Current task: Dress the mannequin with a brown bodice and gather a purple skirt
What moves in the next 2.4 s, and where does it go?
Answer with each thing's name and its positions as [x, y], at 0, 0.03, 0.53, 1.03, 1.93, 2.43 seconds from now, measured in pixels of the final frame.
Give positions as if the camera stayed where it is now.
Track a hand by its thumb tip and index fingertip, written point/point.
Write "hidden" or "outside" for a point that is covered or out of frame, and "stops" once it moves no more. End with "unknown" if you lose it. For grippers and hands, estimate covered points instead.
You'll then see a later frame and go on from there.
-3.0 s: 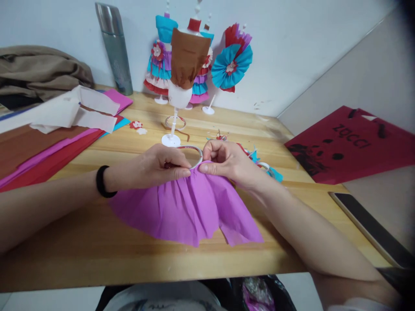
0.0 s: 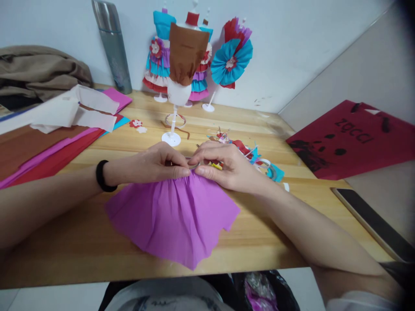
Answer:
purple crepe paper skirt: [178, 214] [176, 216] [179, 233] [187, 231] [190, 189] [184, 185]
left hand: [190, 171]/[173, 181] [190, 172]/[175, 182] [192, 174]/[168, 179] [190, 164]/[173, 177] [175, 129]/[171, 148] unknown
right hand: [192, 172]/[193, 173] [191, 174]/[194, 175] [199, 163]/[206, 179] [197, 172]/[203, 178] [202, 156]/[203, 163] [199, 150]/[203, 160]

